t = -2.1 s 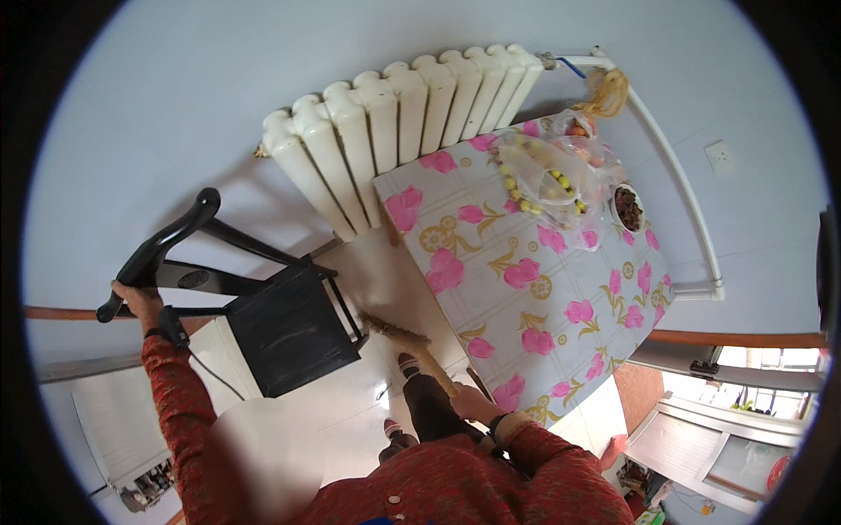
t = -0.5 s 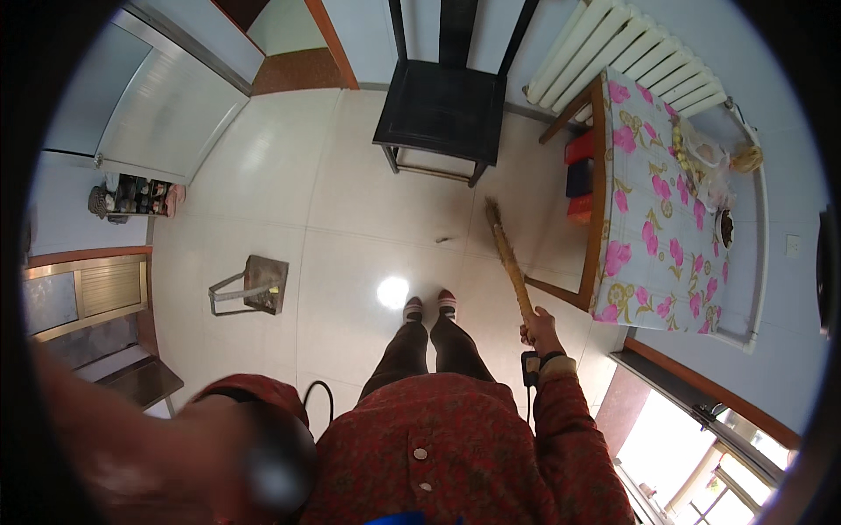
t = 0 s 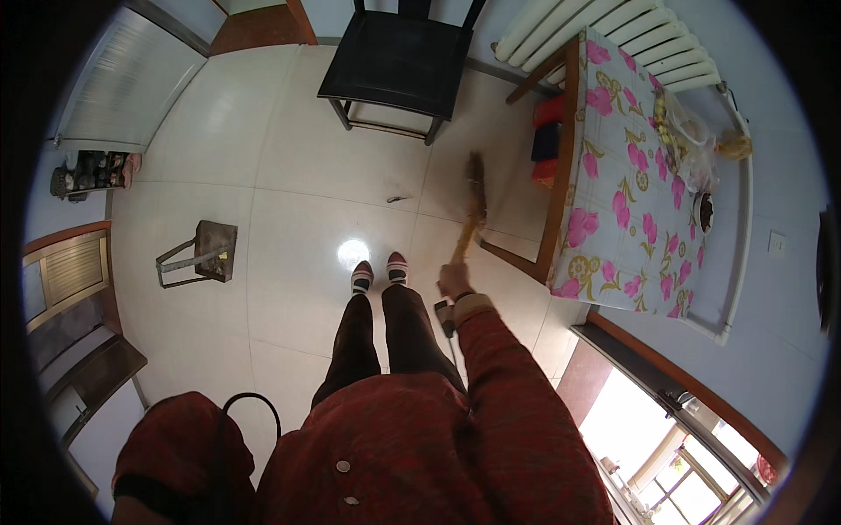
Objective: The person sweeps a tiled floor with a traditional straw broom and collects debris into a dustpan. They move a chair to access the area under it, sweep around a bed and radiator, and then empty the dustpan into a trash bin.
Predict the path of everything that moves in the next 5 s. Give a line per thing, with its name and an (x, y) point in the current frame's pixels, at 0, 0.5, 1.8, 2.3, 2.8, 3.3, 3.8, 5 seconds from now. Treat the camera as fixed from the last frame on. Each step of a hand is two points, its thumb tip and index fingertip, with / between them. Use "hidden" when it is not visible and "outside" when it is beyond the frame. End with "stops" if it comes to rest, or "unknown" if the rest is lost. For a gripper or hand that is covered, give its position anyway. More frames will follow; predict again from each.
straw broom: (470, 223) (383, 221) (334, 215) (295, 198) (345, 236) (402, 265) (398, 267) (366, 269)
long-handled metal dustpan: (212, 252) (212, 252) (195, 250) (195, 249) (221, 252) (292, 240) (308, 238) (283, 248)
right hand: (440, 282)/(446, 281) (412, 291)/(410, 280) (363, 299)/(368, 272) (331, 282)/(333, 265) (388, 328)/(393, 309) (373, 339)/(381, 340) (363, 342)/(369, 351) (347, 348)/(356, 358)

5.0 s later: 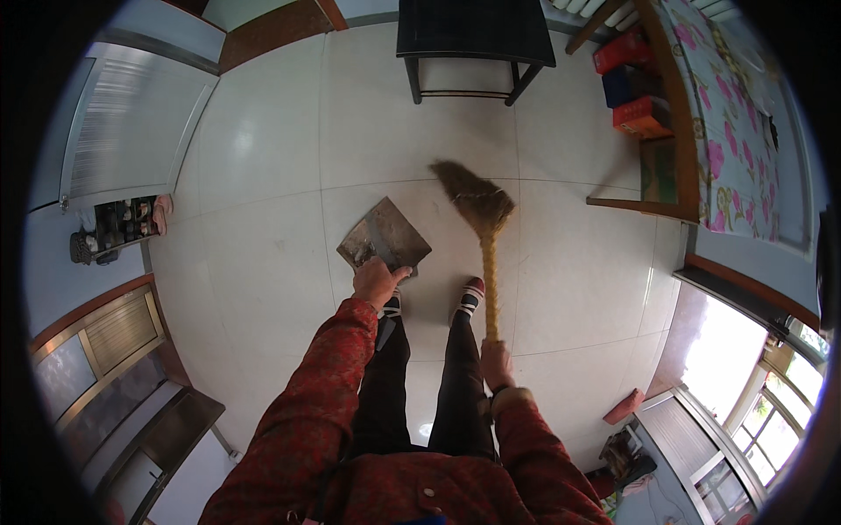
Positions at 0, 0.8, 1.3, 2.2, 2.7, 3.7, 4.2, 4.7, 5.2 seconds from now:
straw broom: (488, 244) (525, 243) (532, 288) (424, 322) (291, 380) (336, 483) (356, 506) (368, 520) outside
long-handled metal dustpan: (384, 240) (388, 250) (391, 255) (344, 390) (368, 452) (459, 447) (459, 440) (456, 459) (459, 464)
left hand: (408, 270)/(380, 270) (370, 285)/(353, 288) (369, 310)/(358, 322) (332, 436)/(347, 433) (366, 482)/(378, 476) (447, 472)/(459, 464) (456, 465)/(467, 456) (465, 487)/(470, 485) (455, 512)/(458, 511)
right hand: (486, 339)/(494, 348) (520, 345)/(522, 353) (556, 376)/(559, 379) (492, 353)/(499, 357) (332, 374)/(332, 373) (315, 481)/(310, 475) (326, 507)/(322, 504) (346, 514)/(343, 513) outside

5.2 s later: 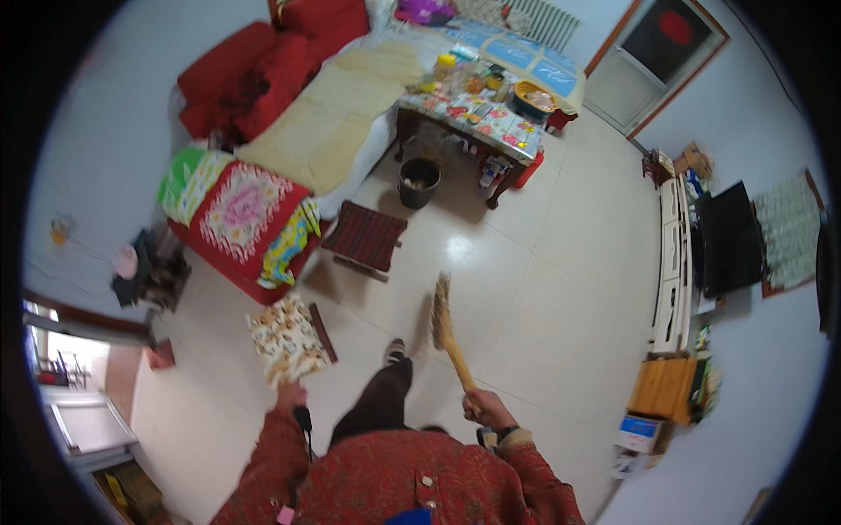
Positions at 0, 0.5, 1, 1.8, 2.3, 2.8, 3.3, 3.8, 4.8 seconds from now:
straw broom: (449, 341) (454, 257) (423, 212) (401, 236) (406, 220) (407, 216) (406, 208) (404, 196) (404, 193)
left hand: (302, 391)/(300, 386) (447, 286)/(445, 261) (434, 224)/(430, 223) (387, 233)/(388, 242) (392, 210)/(391, 219) (395, 203)/(393, 212) (395, 200)/(396, 206) (396, 192)/(397, 197) (396, 188)/(393, 193)
right hand: (469, 390)/(468, 399) (471, 274)/(468, 283) (464, 214)/(467, 226) (453, 180)/(459, 166) (448, 176)/(451, 171) (448, 154)/(452, 146) (425, 150)/(427, 129) (429, 143)/(432, 143) (441, 154)/(444, 159)

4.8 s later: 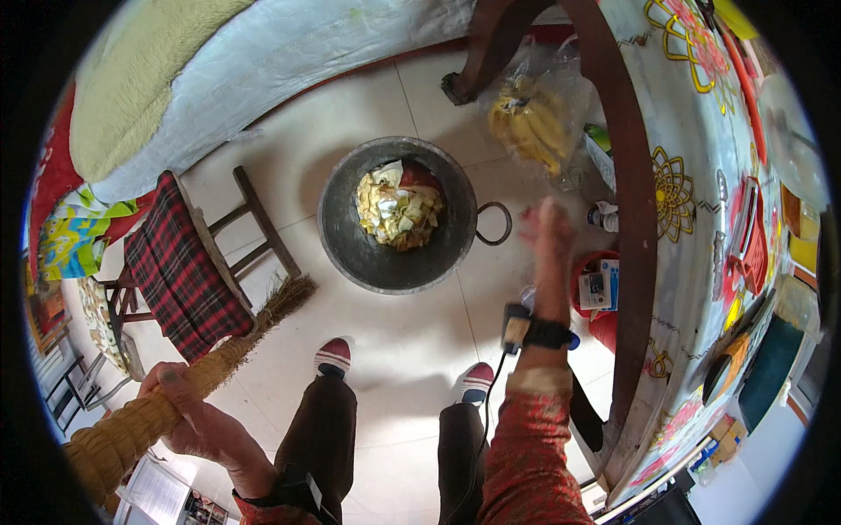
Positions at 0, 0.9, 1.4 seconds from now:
straw broom: (210, 370) (218, 377) (227, 376)
dark metal bucket with food scraps: (397, 214) (500, 142) (496, 140)
right hand: (543, 190)/(541, 198) (586, 200)/(563, 198) (475, 338)/(476, 335)

